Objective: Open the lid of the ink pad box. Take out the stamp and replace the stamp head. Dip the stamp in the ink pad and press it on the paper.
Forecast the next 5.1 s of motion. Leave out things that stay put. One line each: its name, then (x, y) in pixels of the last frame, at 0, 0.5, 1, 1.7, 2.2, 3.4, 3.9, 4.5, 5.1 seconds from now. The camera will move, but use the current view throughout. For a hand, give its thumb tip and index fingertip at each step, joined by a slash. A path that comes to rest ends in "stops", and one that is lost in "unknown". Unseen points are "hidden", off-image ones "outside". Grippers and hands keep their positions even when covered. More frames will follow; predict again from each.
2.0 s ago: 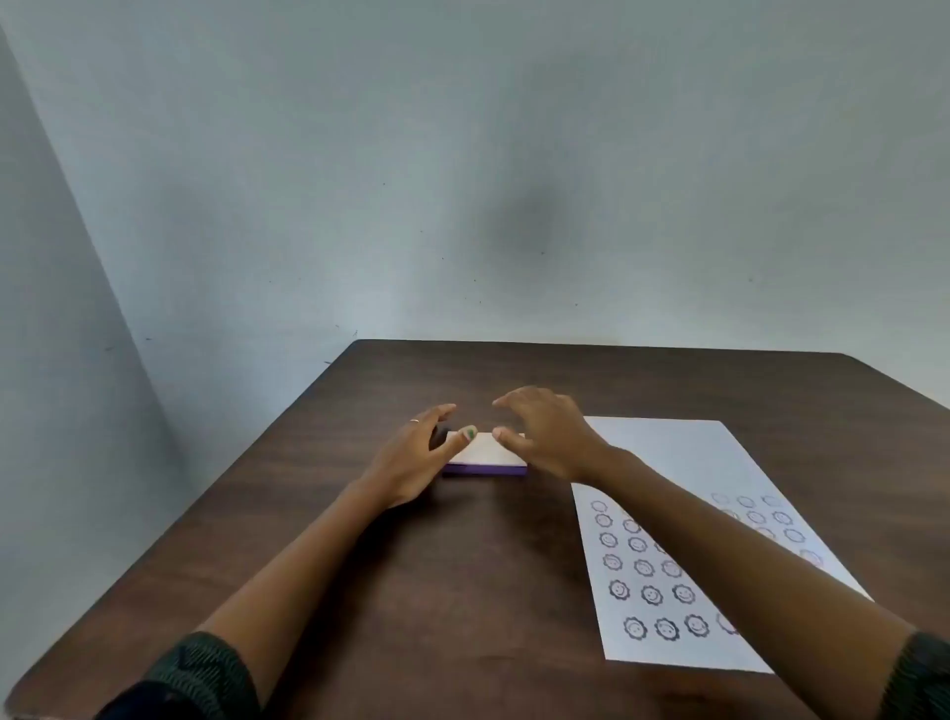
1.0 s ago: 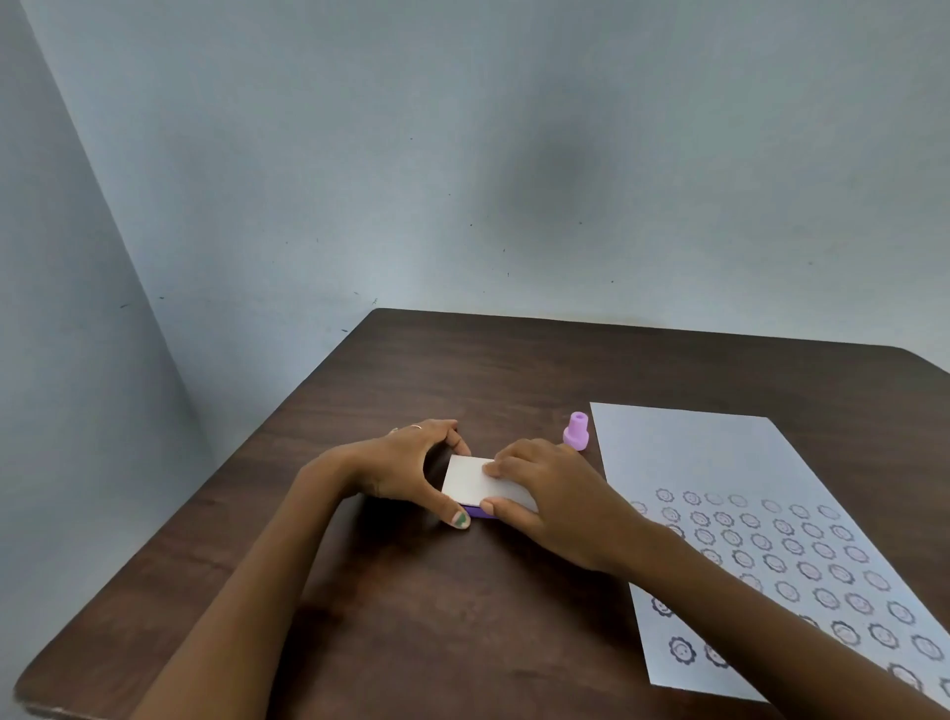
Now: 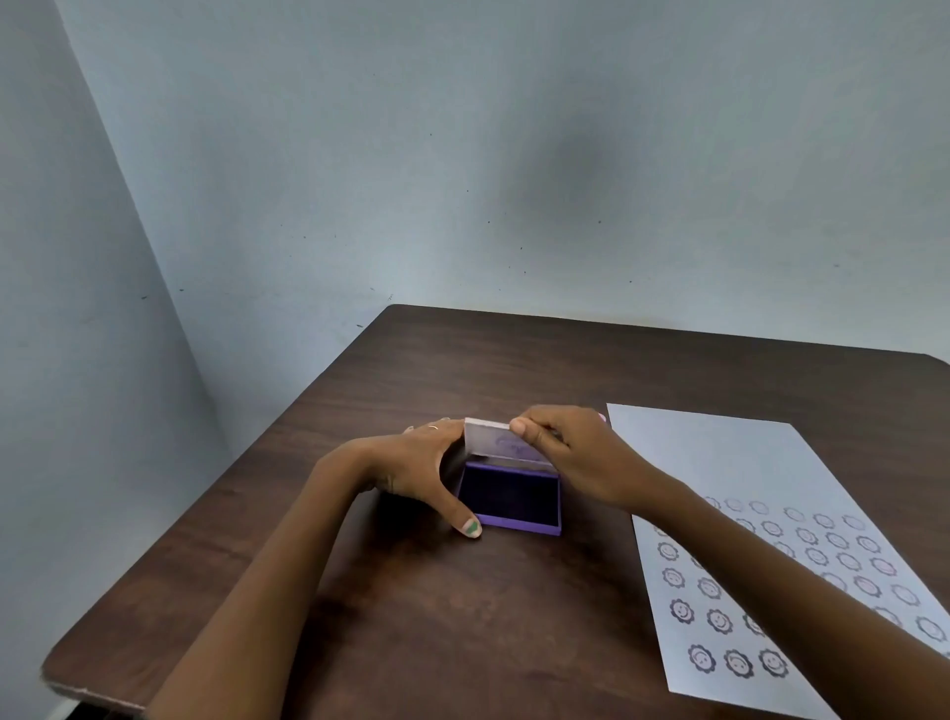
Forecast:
small pink stamp: (603, 417) (603, 417) (602, 432) (600, 454) (633, 440) (667, 410) (664, 417) (627, 430) (477, 476)
pink stamp cap with yellow smiley: hidden hidden hidden (592, 473) (596, 451) (605, 459) (598, 510) (599, 510) hidden
left hand: (481, 527)/(487, 430) (482, 522)/(475, 402) (480, 525)/(489, 406) (520, 482)/(500, 384) (608, 468)/(595, 437) (620, 468)/(622, 430) (627, 508)/(628, 472) (462, 505)/(482, 416) (467, 526)/(484, 441)
right hand: (514, 422)/(511, 445) (509, 405)/(508, 410) (511, 399)/(511, 403) (578, 457)/(576, 436) (609, 444)/(598, 419) (647, 413)/(648, 390) (644, 415)/(649, 394) (613, 425)/(619, 400) (495, 474)/(494, 442)

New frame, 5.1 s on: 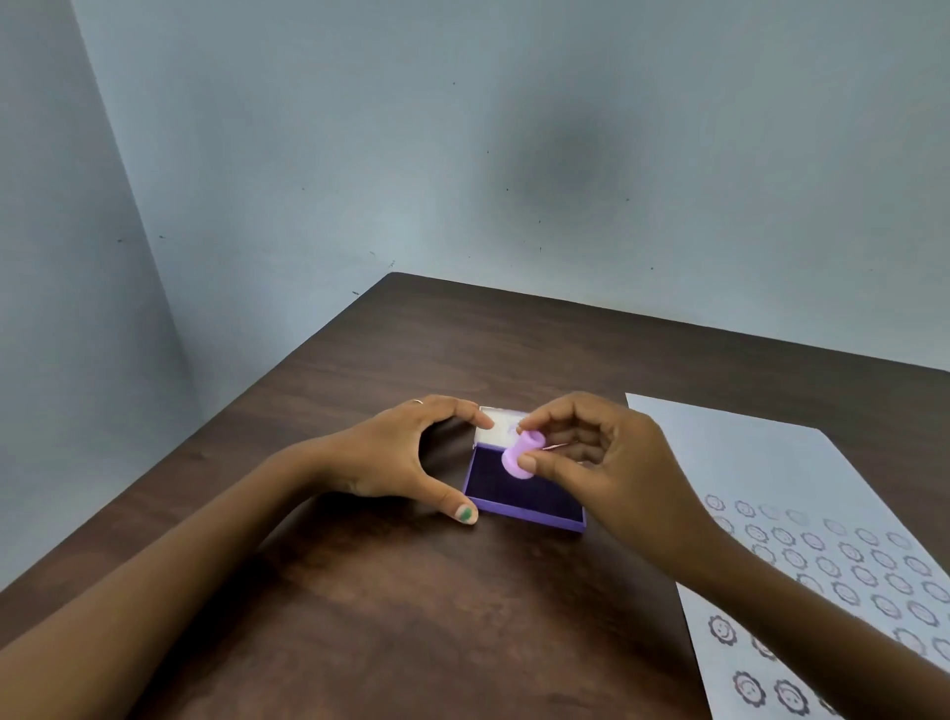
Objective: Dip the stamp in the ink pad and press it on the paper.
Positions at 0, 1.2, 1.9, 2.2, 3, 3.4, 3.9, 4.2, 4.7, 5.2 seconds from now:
small pink stamp: (524, 453) (490, 449) (489, 451) (491, 452) (492, 454) (491, 458) (492, 457) (495, 453) (753, 404) (764, 407)
left hand: (475, 515)/(497, 420) (475, 513)/(492, 422) (477, 510)/(498, 430) (479, 510)/(499, 431) (480, 510)/(500, 433) (480, 515)/(499, 433) (478, 513)/(497, 431) (481, 516)/(501, 415) (583, 438)/(561, 378) (735, 539)/(686, 429)
right hand: (515, 457)/(517, 420) (484, 448)/(485, 429) (488, 452)/(485, 442) (491, 445)/(487, 437) (488, 455)/(491, 441) (490, 459)/(492, 448) (487, 454)/(492, 442) (489, 448)/(490, 432) (777, 403)/(752, 392) (791, 409)/(765, 395)

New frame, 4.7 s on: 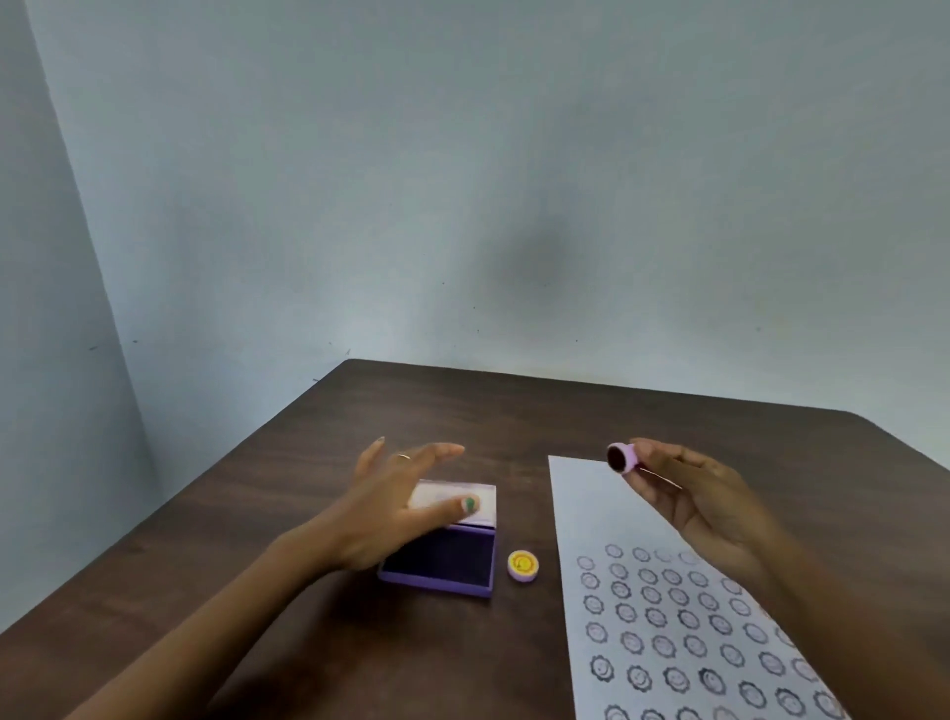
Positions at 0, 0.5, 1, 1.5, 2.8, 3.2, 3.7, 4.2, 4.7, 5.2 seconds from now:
small pink stamp: (625, 457) (640, 459) (598, 521) (592, 526) (587, 530) (587, 531) (587, 530) (588, 531) (587, 531) (632, 482)
left hand: (472, 499)/(471, 447) (614, 580)/(586, 484) (618, 601)/(591, 495) stops
right hand: (639, 455)/(626, 447) (658, 460)/(641, 449) (594, 515)/(588, 494) (590, 518)/(583, 498) (577, 525)/(578, 511) (575, 522)/(579, 517) (573, 524)/(577, 517) (571, 523)/(578, 516) (574, 525)/(578, 513) (627, 474)/(638, 461)

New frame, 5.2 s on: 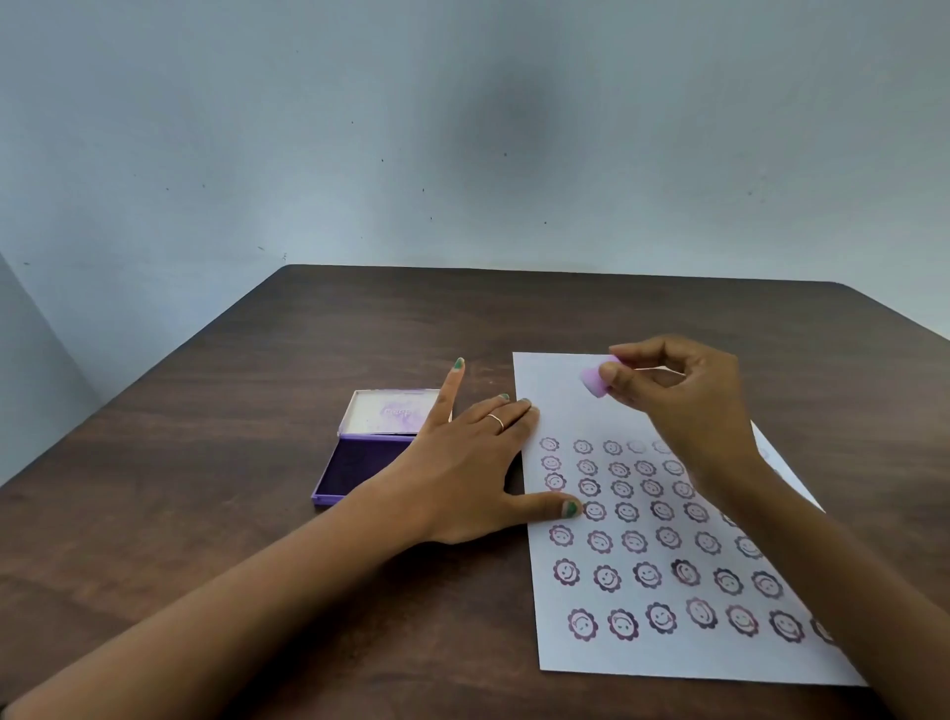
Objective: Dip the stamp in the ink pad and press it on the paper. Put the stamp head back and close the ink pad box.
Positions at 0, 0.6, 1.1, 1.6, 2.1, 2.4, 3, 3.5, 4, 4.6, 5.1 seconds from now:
purple ink pad box with white hinged lid: (376, 447) (376, 447) (376, 447) (376, 447) (376, 447) (376, 447) (376, 447) (376, 447) (376, 447) (376, 447) (412, 448)
small pink stamp: (601, 376) (617, 362) (613, 365) (587, 366) (561, 367) (560, 371) (554, 384) (546, 395) (495, 435) (486, 435) (486, 435)
pink stamp cap with yellow smiley: hidden (482, 482) (480, 466) (526, 388) (536, 367) (534, 370) (530, 387) (531, 409) (496, 449) stops
left hand: (575, 503)/(551, 394) (520, 465)/(508, 423) (507, 474)/(497, 452) (549, 390)/(542, 372) (545, 370)/(536, 351) (542, 373)/(536, 351) (545, 387)/(536, 366) (369, 433)/(368, 344) (373, 523)/(383, 370) (395, 513)/(391, 365) (401, 505)/(395, 367)
right hand: (595, 366)/(608, 351) (626, 352)/(634, 340) (626, 354)/(631, 340) (606, 360)/(603, 341) (583, 376)/(565, 351) (578, 379)/(562, 350) (554, 386)/(555, 358) (543, 395)/(544, 364) (502, 437)/(484, 411) (433, 385)/(426, 381) (422, 393)/(419, 392)

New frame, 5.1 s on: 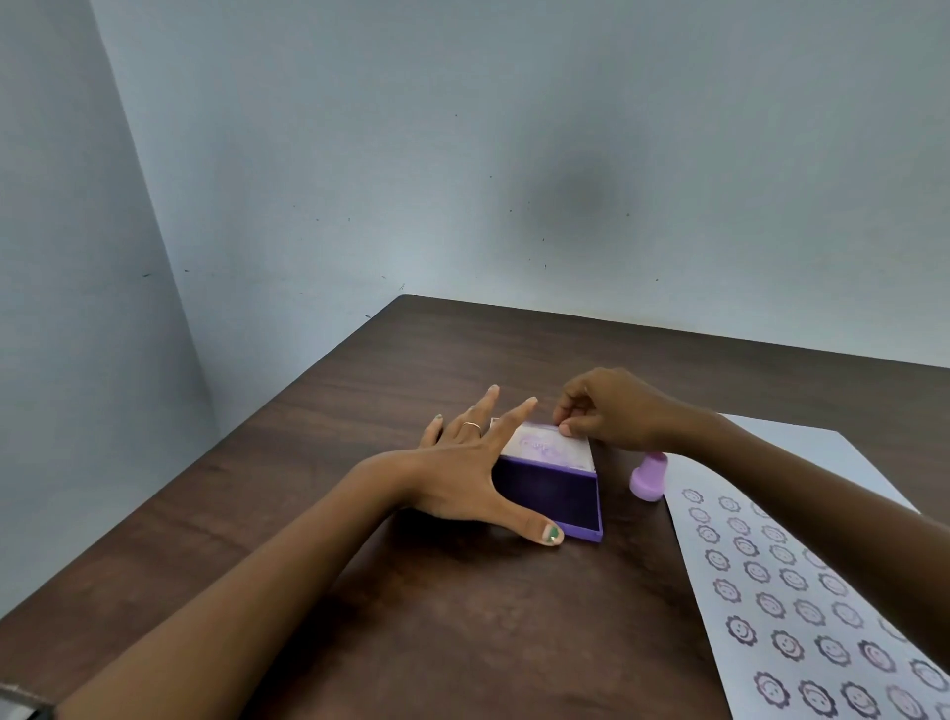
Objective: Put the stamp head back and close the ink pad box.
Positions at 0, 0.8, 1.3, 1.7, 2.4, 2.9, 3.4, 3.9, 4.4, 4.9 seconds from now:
purple ink pad box with white hinged lid: (545, 478) (554, 464) (559, 457) (560, 467) (555, 484) (558, 487) (557, 485) (556, 482) (574, 498) (567, 481)
left hand: (549, 532)/(539, 397) (551, 530)/(536, 397) (554, 516)/(520, 371) (547, 516)/(513, 368) (541, 518)/(534, 440) (533, 513)/(537, 447) (539, 508)/(545, 443) (566, 497)/(583, 441) (576, 499)/(598, 439) (570, 486)/(599, 445)
right hand: (557, 426)/(552, 425) (561, 405)/(561, 409) (586, 388)/(571, 383) (588, 415)/(565, 407) (593, 517)/(565, 507) (567, 519)/(549, 453) (575, 509)/(545, 458) (599, 518)/(571, 518) (621, 517)/(583, 493) (658, 482)/(658, 450)

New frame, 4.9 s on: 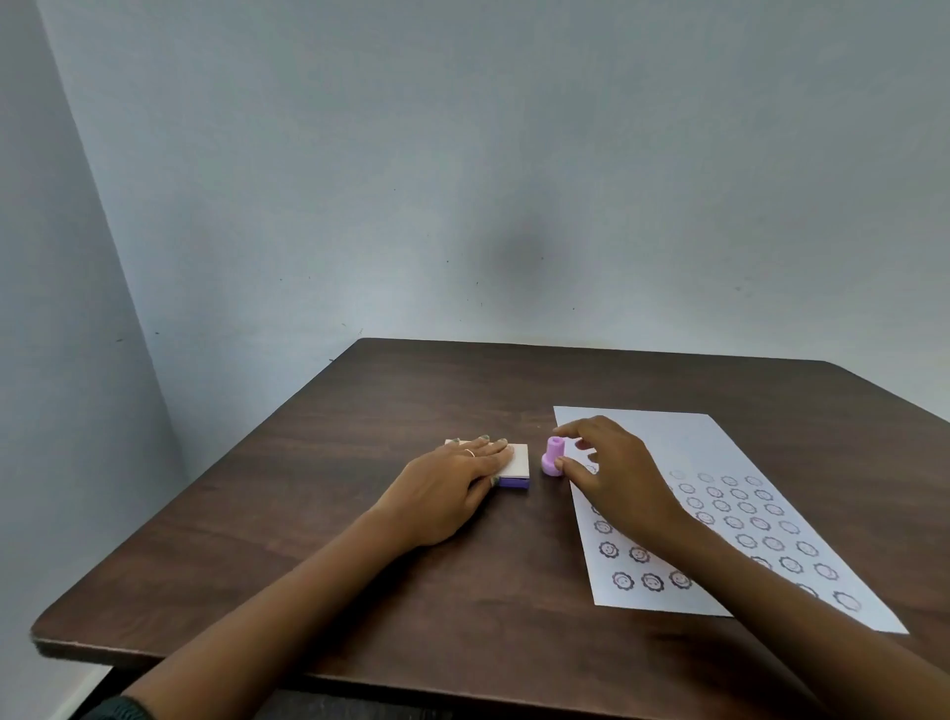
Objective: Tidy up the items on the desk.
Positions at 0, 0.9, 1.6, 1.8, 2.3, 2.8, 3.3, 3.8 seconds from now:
purple ink pad box with white hinged lid: (491, 465) (484, 415) stops
small pink stamp: (554, 453) (533, 399) (534, 389) stops
pink stamp cap with yellow smiley: (551, 469) (530, 412) stops
left hand: (493, 466)/(514, 435) (487, 427)/(502, 408) (476, 421)/(475, 421) (482, 435)/(473, 405) (490, 442)/(478, 401) (491, 440)/(477, 399) (492, 440)/(478, 398) (495, 423)/(482, 383)
right hand: (552, 453)/(552, 432) (530, 407)/(526, 397) (614, 414)/(629, 413) (624, 450)/(647, 438) (610, 464)/(639, 443) (599, 461)/(628, 439) (603, 452)/(629, 437) (592, 437)/(618, 419)

